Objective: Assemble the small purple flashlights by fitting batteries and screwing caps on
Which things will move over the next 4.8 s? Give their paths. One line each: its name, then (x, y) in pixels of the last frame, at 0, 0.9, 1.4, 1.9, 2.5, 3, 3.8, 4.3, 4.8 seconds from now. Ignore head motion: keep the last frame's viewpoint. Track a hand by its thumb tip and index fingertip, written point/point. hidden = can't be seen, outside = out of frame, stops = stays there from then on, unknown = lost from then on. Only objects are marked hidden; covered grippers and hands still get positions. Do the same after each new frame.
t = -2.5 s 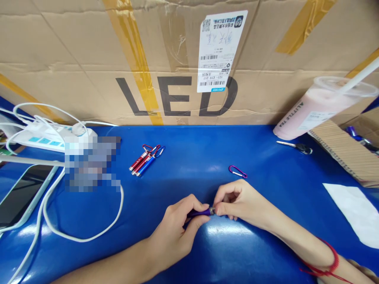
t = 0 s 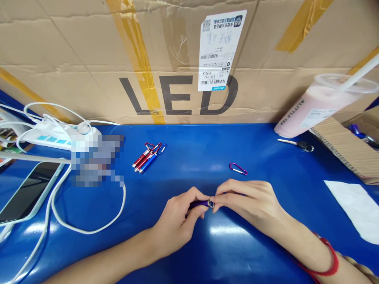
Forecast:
purple flashlight body: (199, 204) (200, 206) (200, 205) (199, 203) (195, 200) (192, 197) (189, 192) (182, 196) (182, 197)
small flashlight end cap with ring: (211, 204) (212, 202) (211, 201) (211, 199) (208, 194) (204, 190) (197, 181) (184, 183) (183, 186)
purple carabiner clip: (238, 169) (238, 169) (238, 169) (238, 169) (238, 169) (238, 169) (205, 196) (204, 200) (202, 194)
left hand: (203, 203)/(210, 209) (205, 207)/(205, 211) (207, 206)/(206, 209) (206, 205)/(208, 205) (204, 201)/(207, 189) (202, 198)/(205, 185) (200, 190)/(201, 181) (198, 190)/(188, 196) (196, 187)/(188, 202)
right hand: (221, 200)/(213, 206) (207, 202)/(212, 205) (208, 200)/(212, 202) (209, 201)/(213, 201) (208, 196)/(208, 194) (233, 172)/(235, 161) (215, 199)/(210, 198) (210, 199)/(210, 203) (212, 196)/(216, 210)

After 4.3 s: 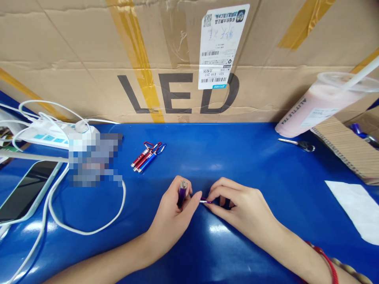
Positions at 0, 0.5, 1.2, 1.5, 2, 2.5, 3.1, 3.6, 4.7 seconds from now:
purple flashlight body: (181, 196) (181, 198) (183, 198) (186, 201) (187, 201) (188, 203) (197, 209) (195, 202) (182, 194)
small flashlight end cap with ring: (184, 184) (183, 186) (186, 189) (189, 192) (191, 192) (192, 194) (203, 203) (201, 197) (203, 200)
purple carabiner clip: (204, 200) (202, 195) (201, 198) (203, 202) (204, 202) (203, 199) (208, 193) (205, 193) (203, 194)
left hand: (197, 191)/(188, 197) (196, 188)/(187, 203) (197, 192)/(190, 207) (199, 194)/(192, 210) (200, 195)/(189, 209) (200, 195)/(190, 208) (207, 207)/(208, 217) (203, 199)/(200, 217) (197, 188)/(192, 196)
right hand: (210, 200)/(210, 204) (212, 197)/(216, 211) (205, 205)/(194, 189) (205, 208)/(196, 195) (205, 208)/(199, 200) (208, 203)/(199, 196) (213, 198)/(201, 186) (210, 200)/(198, 185) (211, 200)/(196, 186)

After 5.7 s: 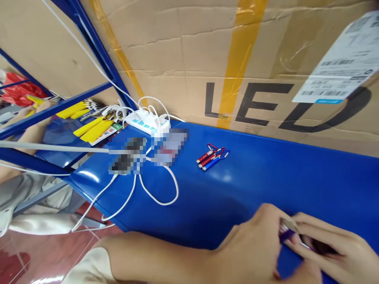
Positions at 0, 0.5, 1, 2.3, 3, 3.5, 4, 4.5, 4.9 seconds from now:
purple flashlight body: (285, 234) (244, 231) (233, 218) (242, 203) (244, 205) (243, 207) (246, 209) (242, 205) (242, 205)
purple carabiner clip: (302, 239) hidden hidden (261, 211) (264, 213) (258, 215) (262, 217) (269, 208) (271, 202)
left hand: (306, 263)/(297, 238) (243, 250)/(250, 235) (241, 249)/(239, 225) (254, 206)/(249, 205) (254, 211)/(248, 208) (252, 207)/(248, 212) (255, 210)/(251, 213) (262, 217)/(252, 209) (261, 216)/(252, 208)

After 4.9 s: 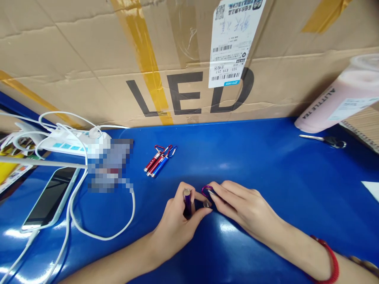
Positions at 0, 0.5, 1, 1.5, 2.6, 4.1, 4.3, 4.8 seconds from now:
purple flashlight body: (188, 203) (189, 206) (194, 212) (204, 216) (211, 221) (207, 215) stops
small flashlight end cap with ring: (207, 204) (209, 210) (212, 214) (213, 209) (222, 220) (219, 216) (220, 219) (217, 216)
left hand: (205, 205)/(196, 203) (209, 209)/(196, 206) (214, 228)/(205, 215) (211, 216)/(211, 221) (217, 224)/(213, 224) (206, 215)/(214, 218) (206, 216)/(215, 219) (206, 214)/(216, 212)
right hand: (217, 197)/(207, 189) (220, 204)/(207, 199) (218, 211)/(213, 216) (216, 204)/(214, 208) (223, 218)/(229, 232) (228, 207)/(223, 217) (225, 212)/(222, 221) (218, 210)/(219, 218)

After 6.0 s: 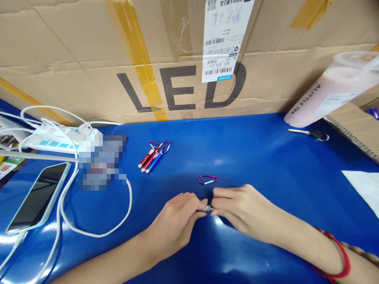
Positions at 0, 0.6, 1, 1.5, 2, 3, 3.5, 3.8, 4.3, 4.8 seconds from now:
purple flashlight body: (204, 209) (200, 203) (196, 200) (199, 208) (200, 208) (199, 206) (206, 214) (207, 216) (202, 208) (201, 207)
small flashlight end cap with ring: (211, 208) (207, 202) (207, 199) (209, 207) (210, 208) (208, 202) (212, 213) (211, 216) (209, 206) (210, 206)
left hand: (200, 208)/(204, 217) (199, 204)/(211, 196) (199, 201)/(209, 199) (200, 209)/(203, 213) (200, 208)/(202, 218) (204, 207)/(212, 197) (204, 213)/(208, 220) (202, 214)/(209, 220) (202, 209)/(213, 203) (203, 208)/(212, 208)
right hand: (211, 206)/(218, 219) (206, 201)/(217, 220) (213, 198)/(209, 199) (208, 205)/(211, 210) (211, 202)/(211, 211) (207, 199)/(211, 206) (211, 213)/(217, 228) (207, 214)/(225, 235) (206, 206)/(218, 224) (216, 201)/(212, 209)

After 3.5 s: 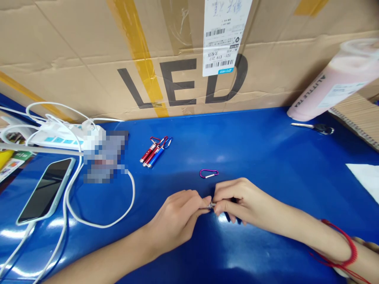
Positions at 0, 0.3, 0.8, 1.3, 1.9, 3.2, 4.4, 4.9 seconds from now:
purple flashlight body: (207, 206) (208, 208) (203, 200) (202, 199) (205, 202) (202, 200) (208, 210) (203, 205)
small flashlight end cap with ring: (213, 205) (212, 208) (210, 198) (211, 198) (211, 202) (210, 197) (212, 210) (212, 204)
left hand: (205, 205)/(209, 212) (203, 205)/(210, 212) (203, 201)/(214, 195) (204, 200)/(213, 200) (203, 202)/(203, 213) (203, 202)/(213, 193) (204, 208)/(202, 222) (205, 206)/(214, 200)
right hand: (212, 204)/(218, 219) (208, 205)/(225, 226) (207, 198)/(219, 215) (216, 193)/(213, 201) (209, 200)/(214, 204) (208, 196)/(214, 201) (210, 208)/(215, 212) (207, 204)/(215, 209)

